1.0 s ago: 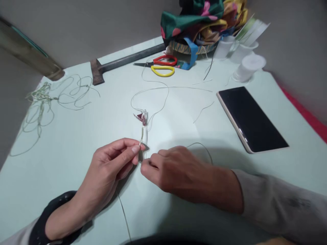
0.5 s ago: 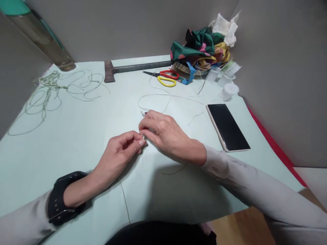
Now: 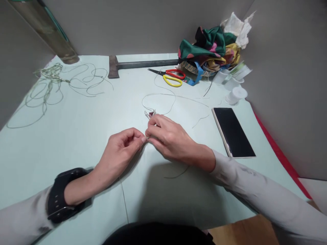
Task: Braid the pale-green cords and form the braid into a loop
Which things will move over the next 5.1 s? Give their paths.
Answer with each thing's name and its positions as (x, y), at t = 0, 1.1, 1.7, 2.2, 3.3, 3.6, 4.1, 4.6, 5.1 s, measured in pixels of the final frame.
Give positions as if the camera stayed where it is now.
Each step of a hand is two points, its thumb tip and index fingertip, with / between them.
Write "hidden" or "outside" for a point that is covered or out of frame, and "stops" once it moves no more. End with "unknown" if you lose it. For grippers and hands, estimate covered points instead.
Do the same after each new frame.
pale-green braided cord: (147, 138) (149, 133) (150, 130) (151, 130) (153, 132) (153, 130) (151, 126) (151, 126) (152, 130)
maroon binder clip: (152, 114) (152, 114) (152, 114) (152, 114) (152, 114) (152, 114) (153, 116) (152, 117) (158, 99)
left hand: (148, 137)/(144, 145) (150, 139)/(144, 148) (149, 138)/(144, 147) (148, 138)/(139, 140) (164, 130)/(154, 135) (158, 131)/(150, 136) (155, 128)/(148, 136) (155, 127)/(147, 139) (154, 129)/(147, 140)
right hand: (149, 136)/(147, 139) (166, 162)/(165, 166) (150, 148)/(148, 144) (171, 126)/(174, 133) (155, 155)/(149, 156) (170, 112)/(157, 112) (154, 116)/(152, 118) (152, 118)/(157, 119) (163, 94)/(163, 100)

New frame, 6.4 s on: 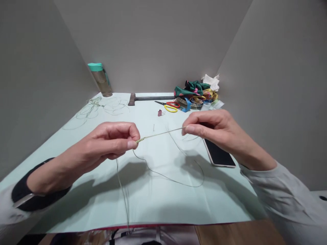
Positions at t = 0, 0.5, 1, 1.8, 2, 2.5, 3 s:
pale-green braided cord: (140, 140) (162, 148) stops
left hand: (141, 142)/(131, 149) (162, 147)/(154, 156) (160, 145)/(158, 154) (160, 143)/(159, 150) (158, 142)/(157, 151) (159, 145)/(155, 151) (160, 142)/(156, 150)
right hand: (181, 125)/(185, 136) (163, 141)/(162, 151) (165, 145)/(166, 157) (166, 153)/(169, 156) (165, 151)/(170, 154) stops

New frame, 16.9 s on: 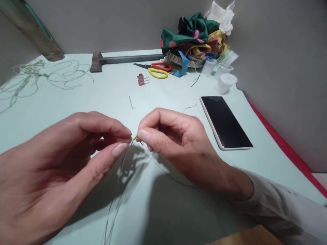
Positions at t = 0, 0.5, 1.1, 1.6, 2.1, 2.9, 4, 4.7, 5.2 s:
pale-green braided cord: (136, 139) (136, 143) (133, 143) (133, 144) (133, 142) (132, 141) (134, 142) (133, 140) (147, 120)
right hand: (126, 139)/(145, 144) (137, 145)/(142, 150) (135, 141)/(142, 152) (132, 146)/(141, 151) (135, 145)/(142, 149) (128, 152)/(147, 154) (129, 146)/(146, 151) (135, 143)/(144, 149) (147, 123)/(157, 127)

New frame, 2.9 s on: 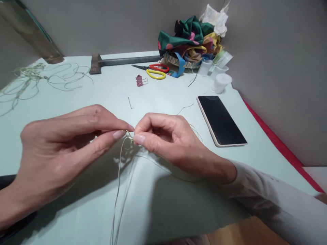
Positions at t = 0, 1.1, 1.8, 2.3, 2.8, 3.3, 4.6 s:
pale-green braided cord: (130, 137) (132, 137) (132, 136) (144, 117) (137, 126) (132, 139) (128, 138)
left hand: (120, 131)/(128, 135) (133, 142)/(135, 136) (112, 128)/(107, 133) unknown
right hand: (126, 147)/(144, 148) (128, 141)/(143, 145) (133, 139)/(142, 144) (144, 120)/(153, 124) (135, 130)/(149, 134) (125, 144)/(137, 146) (137, 137)/(144, 144)

